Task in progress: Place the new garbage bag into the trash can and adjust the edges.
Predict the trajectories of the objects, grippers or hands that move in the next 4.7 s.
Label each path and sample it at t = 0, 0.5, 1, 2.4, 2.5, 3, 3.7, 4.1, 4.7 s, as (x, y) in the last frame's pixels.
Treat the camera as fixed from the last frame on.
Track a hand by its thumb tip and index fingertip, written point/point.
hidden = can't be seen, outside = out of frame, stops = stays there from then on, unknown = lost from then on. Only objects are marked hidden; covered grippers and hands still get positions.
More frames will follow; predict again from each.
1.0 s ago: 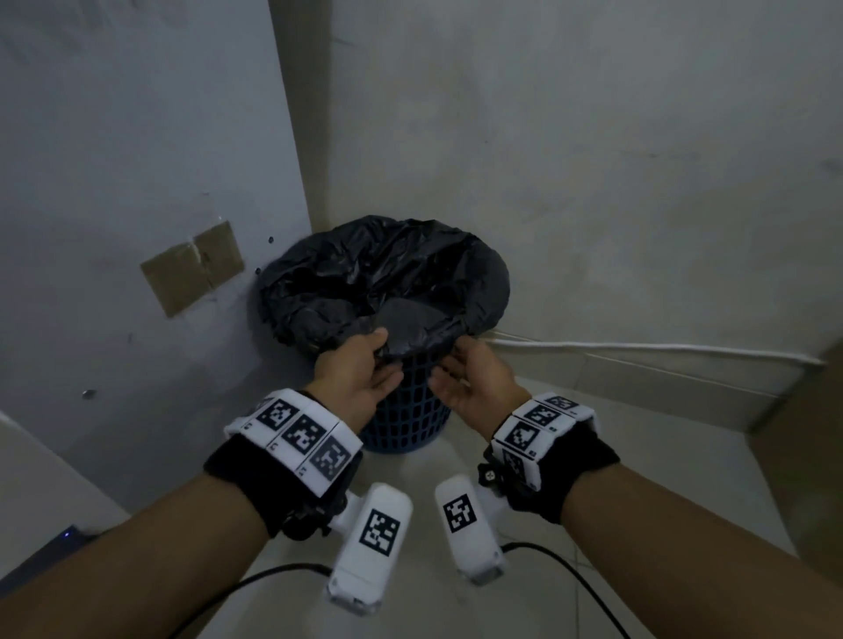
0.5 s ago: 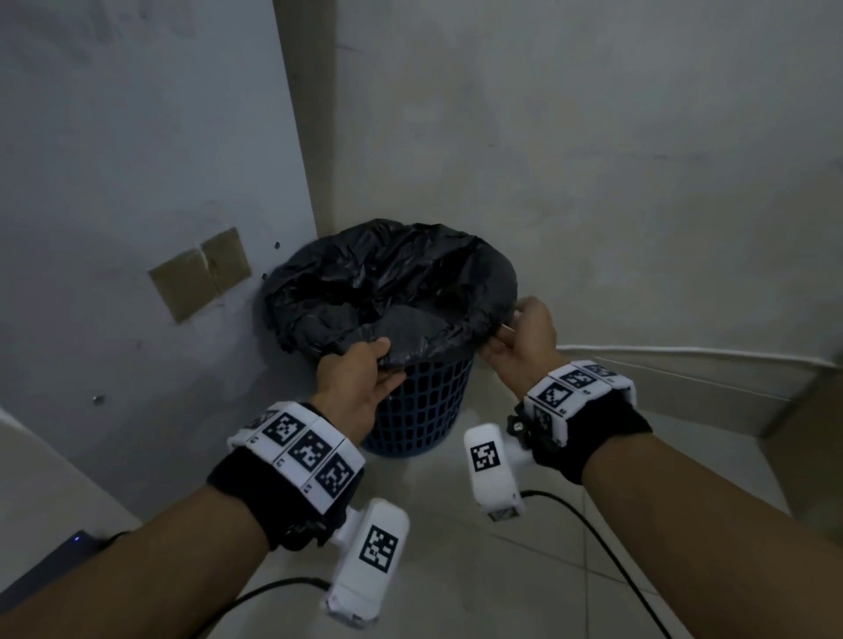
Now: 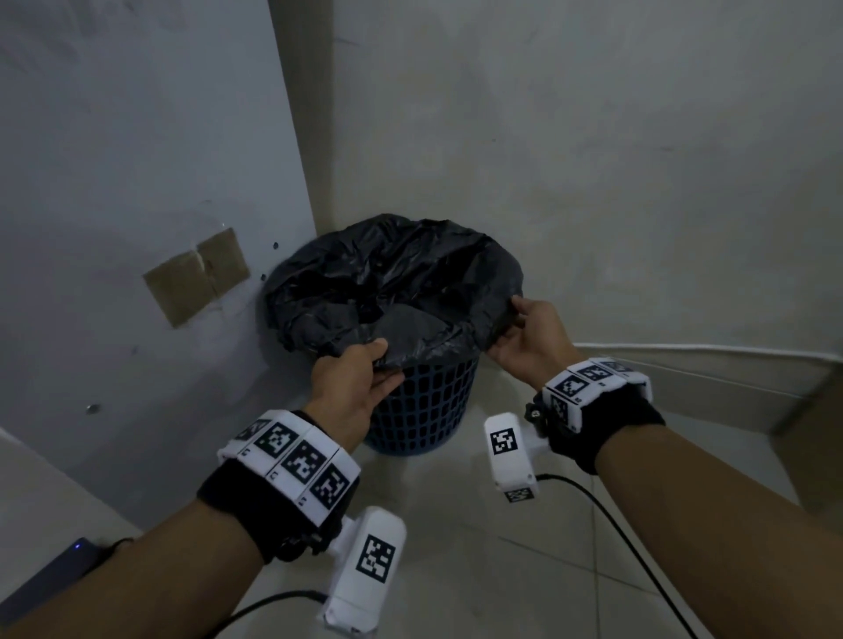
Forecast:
black plastic garbage bag: (395, 287) (396, 287) (394, 289) (397, 291) (397, 294) (394, 313) (396, 313) (405, 307) (401, 296)
left hand: (386, 343)/(370, 348) (386, 342)/(376, 349) (385, 341)/(382, 345) (402, 273)/(389, 269) (405, 301)/(393, 295) (401, 347)/(371, 337) (392, 323)/(372, 308) (385, 318)/(378, 306) (328, 294)/(315, 285)
right hand: (507, 305)/(489, 304) (501, 315)/(500, 307) (483, 289)/(493, 293) (458, 253)/(455, 225) (440, 280)/(418, 260) (427, 308)/(420, 299) (423, 321)/(406, 318) (414, 337)/(412, 340) (468, 262)/(458, 288)

